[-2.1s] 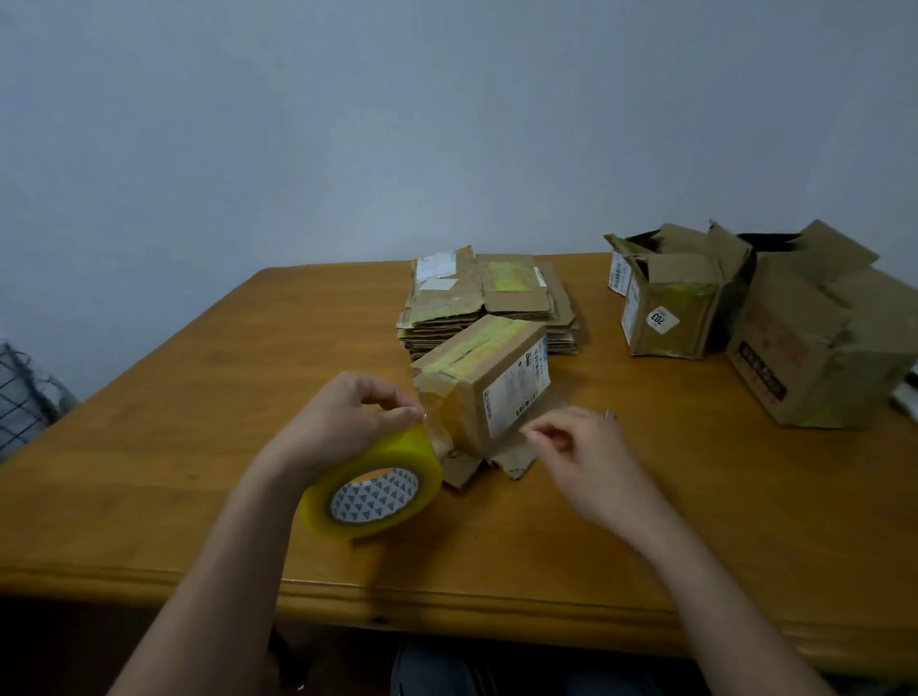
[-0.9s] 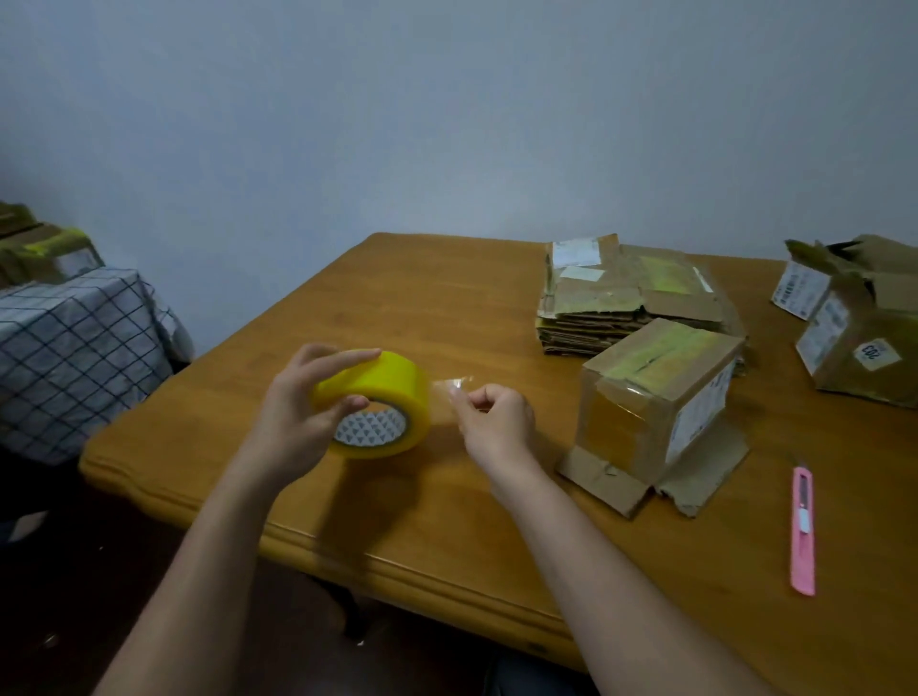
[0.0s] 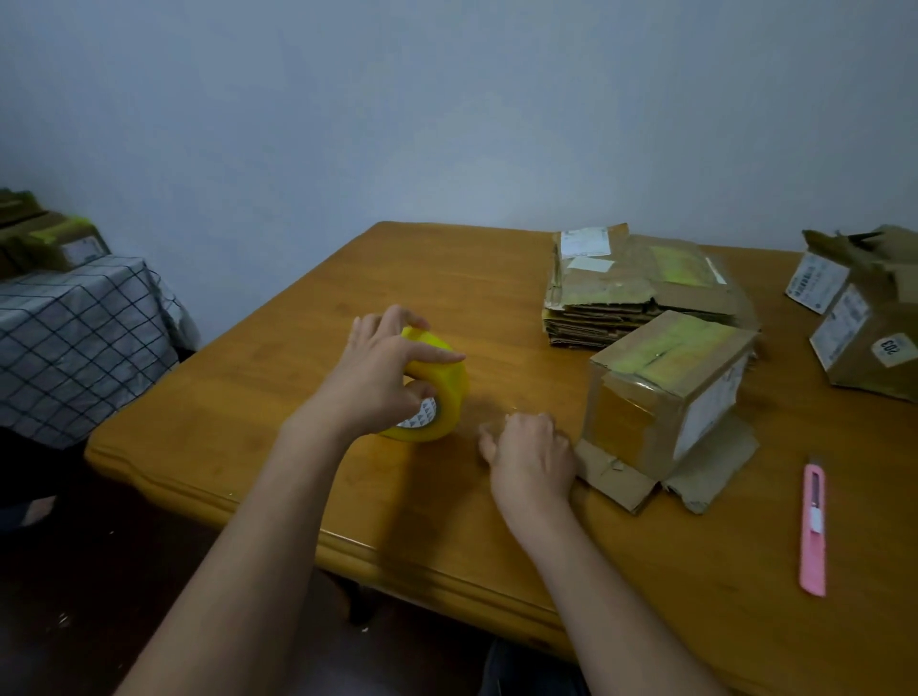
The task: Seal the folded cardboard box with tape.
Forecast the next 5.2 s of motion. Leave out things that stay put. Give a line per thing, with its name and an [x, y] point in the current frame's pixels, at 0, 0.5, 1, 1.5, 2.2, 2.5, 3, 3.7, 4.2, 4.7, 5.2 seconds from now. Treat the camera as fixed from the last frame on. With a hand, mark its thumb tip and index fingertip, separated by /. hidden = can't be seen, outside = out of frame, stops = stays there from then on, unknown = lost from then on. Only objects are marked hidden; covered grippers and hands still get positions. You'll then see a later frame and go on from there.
yellow tape roll: [426, 389] [401, 383] stops
narrow cardboard box: [668, 400] [668, 400] [683, 427] [691, 426] [711, 424] [680, 416] [647, 407] [677, 416] [698, 277] [613, 209] [517, 249]
left hand: [433, 384]/[467, 348] [539, 383]/[591, 330] [607, 418]/[682, 407] [706, 423]/[666, 412] [667, 441]/[683, 416] [626, 412]/[610, 378] [605, 360]/[568, 384] [610, 399]/[585, 363] [670, 293]/[534, 231] [595, 282]/[529, 204] [498, 305]/[473, 244]
right hand: [492, 423]/[515, 430] [673, 389]/[680, 379] [724, 392]/[687, 391] [704, 436]/[700, 391] [720, 389]/[788, 320] [719, 405]/[744, 318] [701, 347]/[693, 344] [730, 409]/[724, 386] [772, 300]/[767, 277] [675, 218]/[649, 198] [549, 287]/[546, 249]

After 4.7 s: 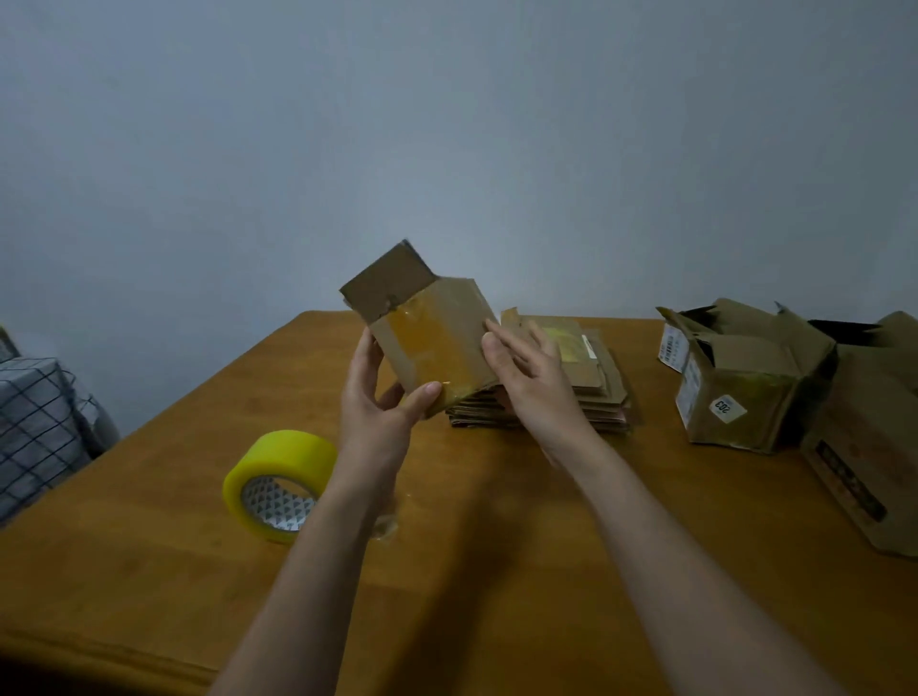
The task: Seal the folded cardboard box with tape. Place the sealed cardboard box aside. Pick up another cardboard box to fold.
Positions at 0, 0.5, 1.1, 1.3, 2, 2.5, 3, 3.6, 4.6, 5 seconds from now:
narrow cardboard box: [427, 329] [393, 346] [376, 370] stops
square cardboard box with white labels: [559, 349] [559, 349] [559, 349] [517, 348] [538, 339] [545, 349] [531, 518] [538, 518] [538, 549] [533, 548]
left hand: [440, 382]/[382, 317] [388, 396]/[361, 342] [390, 403]/[349, 400] [424, 423]/[406, 406] [486, 382]/[482, 351] [460, 328]/[465, 322] [433, 388]/[431, 370] [479, 475]/[469, 397] [498, 527]/[494, 507] [436, 505]/[452, 474]
right hand: [480, 333]/[476, 310] [433, 377]/[429, 342] [492, 379]/[495, 341] [530, 382]/[526, 368] [587, 377]/[594, 347] [610, 367]/[611, 321] [619, 435]/[593, 414] [574, 468]/[573, 368] [577, 488]/[568, 497] [551, 482]/[548, 467]

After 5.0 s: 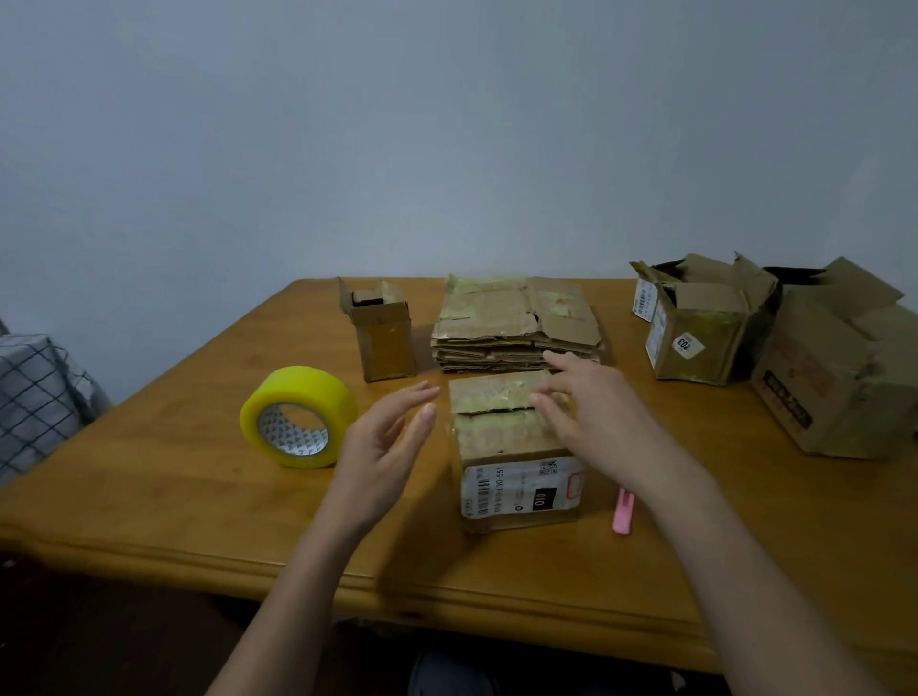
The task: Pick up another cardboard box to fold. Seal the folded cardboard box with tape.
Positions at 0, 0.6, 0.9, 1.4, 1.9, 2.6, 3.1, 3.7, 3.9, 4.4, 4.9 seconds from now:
yellow tape roll: [298, 416] [298, 416] [304, 415] [248, 358] [320, 324] [419, 358] [419, 367] [429, 368] [430, 366] [382, 421] [402, 463]
square cardboard box with white labels: [515, 451] [517, 450] [517, 450] [517, 450] [517, 450] [517, 450] [517, 450] [534, 452] [530, 451] [519, 452] [501, 437]
left hand: [432, 408]/[445, 386] [271, 439]/[245, 418] [280, 420]/[279, 407] [214, 370]/[219, 365] [285, 336]/[293, 339] [378, 357]/[356, 316] [383, 367]/[355, 323] [393, 368]/[364, 324] [400, 375]/[375, 323] [352, 426]/[331, 373] [395, 460]/[366, 418]
right hand: [529, 392]/[527, 384] [342, 444]/[363, 408] [339, 439]/[367, 404] [322, 367]/[325, 360] [436, 369]/[444, 349] [586, 376]/[596, 364] [568, 393]/[573, 382] [566, 385]/[543, 371] [533, 421]/[533, 388] [510, 417]/[525, 391] [461, 434]/[506, 382]

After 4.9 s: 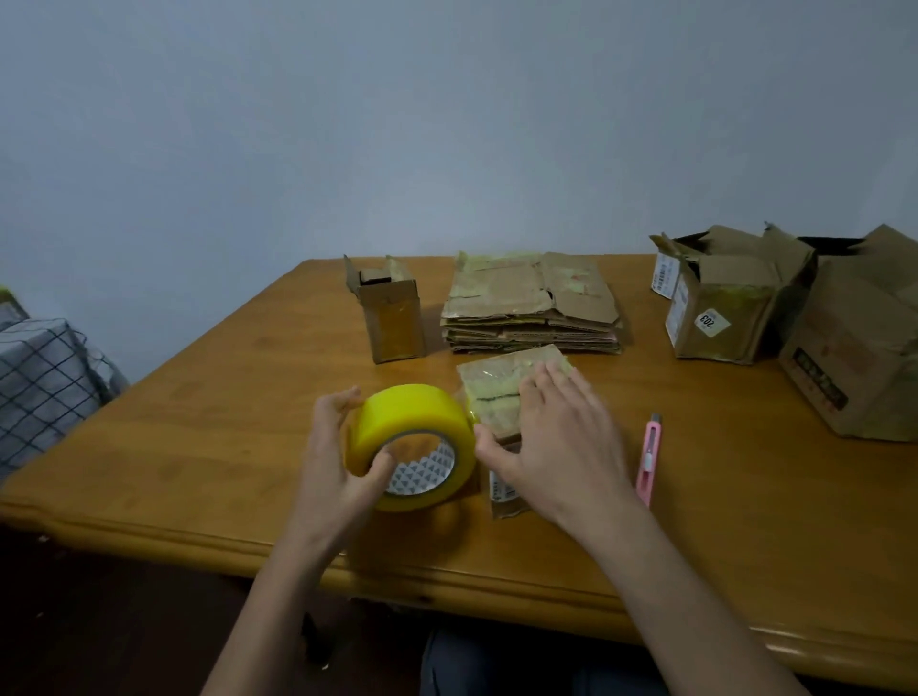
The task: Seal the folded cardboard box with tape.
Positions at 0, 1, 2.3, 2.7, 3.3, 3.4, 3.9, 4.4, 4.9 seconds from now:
yellow tape roll: [410, 446] [446, 468] [452, 479] [448, 480] [444, 482] [441, 484] [436, 484] [432, 485] [422, 491]
square cardboard box with white labels: [514, 419] [543, 402] [531, 396] stops
pink utility knife: [648, 461] [648, 461] [648, 461] [632, 480] [592, 393] [597, 396] [591, 412] [564, 407] [655, 400]
left hand: [403, 443]/[373, 400] [497, 395]/[467, 396] [484, 399]/[480, 410] [480, 399]/[482, 411] [476, 396]/[482, 406] [475, 397]/[477, 406] [476, 398]/[474, 408] [466, 397]/[465, 409] [456, 398]/[455, 413]
right hand: [471, 416]/[518, 362] [542, 380]/[526, 355] [619, 364]/[611, 348] [629, 454]/[612, 440] [538, 382]/[542, 394] [548, 376]/[553, 403] [540, 411]/[559, 427] [516, 404]/[532, 419] [625, 384]/[623, 374]

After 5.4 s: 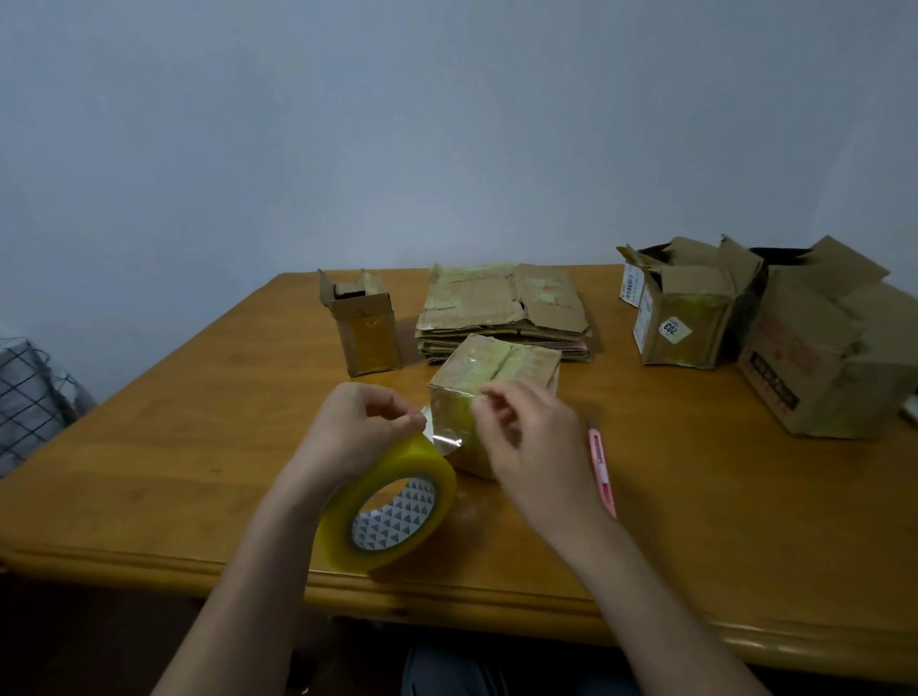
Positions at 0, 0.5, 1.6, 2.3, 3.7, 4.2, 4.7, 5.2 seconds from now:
yellow tape roll: [390, 507] [325, 448] [270, 436] [258, 436] stops
square cardboard box with white labels: [491, 399] [491, 399] [491, 399] [491, 399] [501, 405] [496, 354] [512, 389] [469, 227]
left hand: [427, 410]/[426, 423] [311, 417]/[288, 353] [212, 441]/[255, 364] [420, 395]/[421, 347] [475, 375]/[473, 399] [464, 373]/[454, 350] [469, 379]/[453, 329] [427, 201]/[431, 191]
right hand: [471, 398]/[468, 385] [383, 388]/[388, 417] [345, 443]/[367, 449] [510, 378]/[508, 370] [523, 359]/[524, 401] [535, 367]/[540, 344] [535, 369]/[551, 339] [484, 208]/[490, 197]

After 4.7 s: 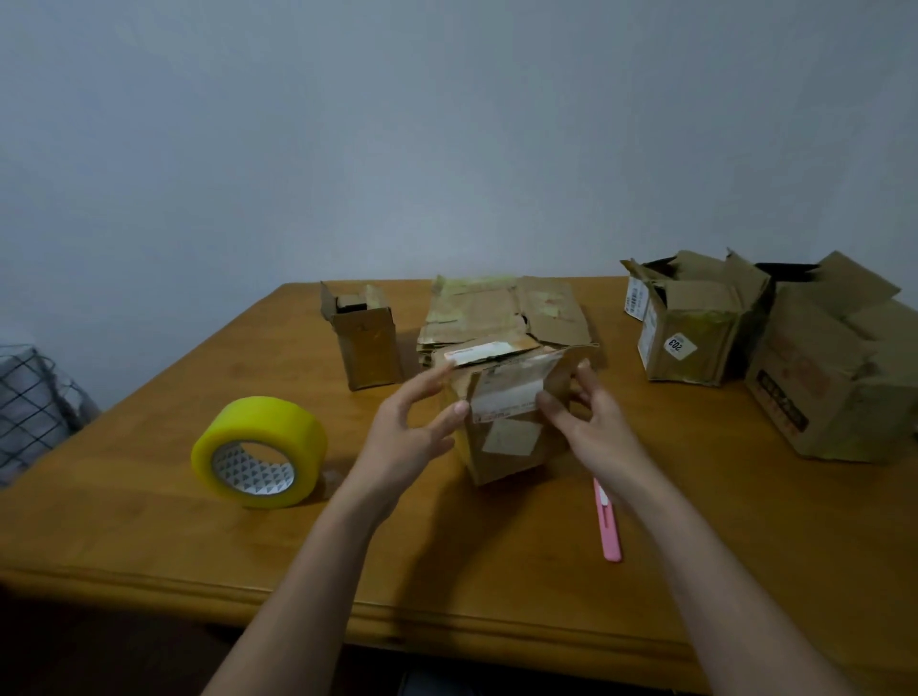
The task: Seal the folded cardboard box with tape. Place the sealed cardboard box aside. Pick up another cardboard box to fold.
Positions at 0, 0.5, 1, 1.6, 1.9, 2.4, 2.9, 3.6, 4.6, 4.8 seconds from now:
square cardboard box with white labels: [512, 408] [470, 241] [404, 222] [390, 281] stops
wide brown cardboard box: [505, 311] [505, 311] [505, 311] [505, 311] [505, 311] [506, 317] [490, 283] [480, 335] [506, 361] [508, 396]
left hand: [467, 399]/[452, 347] [428, 216]/[432, 206] [368, 214]/[376, 210] [343, 276]/[356, 268] [388, 232]/[396, 212] [456, 334]/[442, 321] [476, 289]/[426, 284] [407, 273]/[410, 276] [457, 347]/[468, 311] [452, 382]/[451, 362]
right hand: [536, 389]/[552, 357] [486, 223]/[492, 212] [428, 217]/[423, 202] [435, 260]/[422, 242] [514, 260]/[504, 239] [573, 340]/[584, 319] [577, 279]/[576, 263] [557, 293]/[565, 288] [536, 332]/[544, 334] [551, 373]/[566, 372]

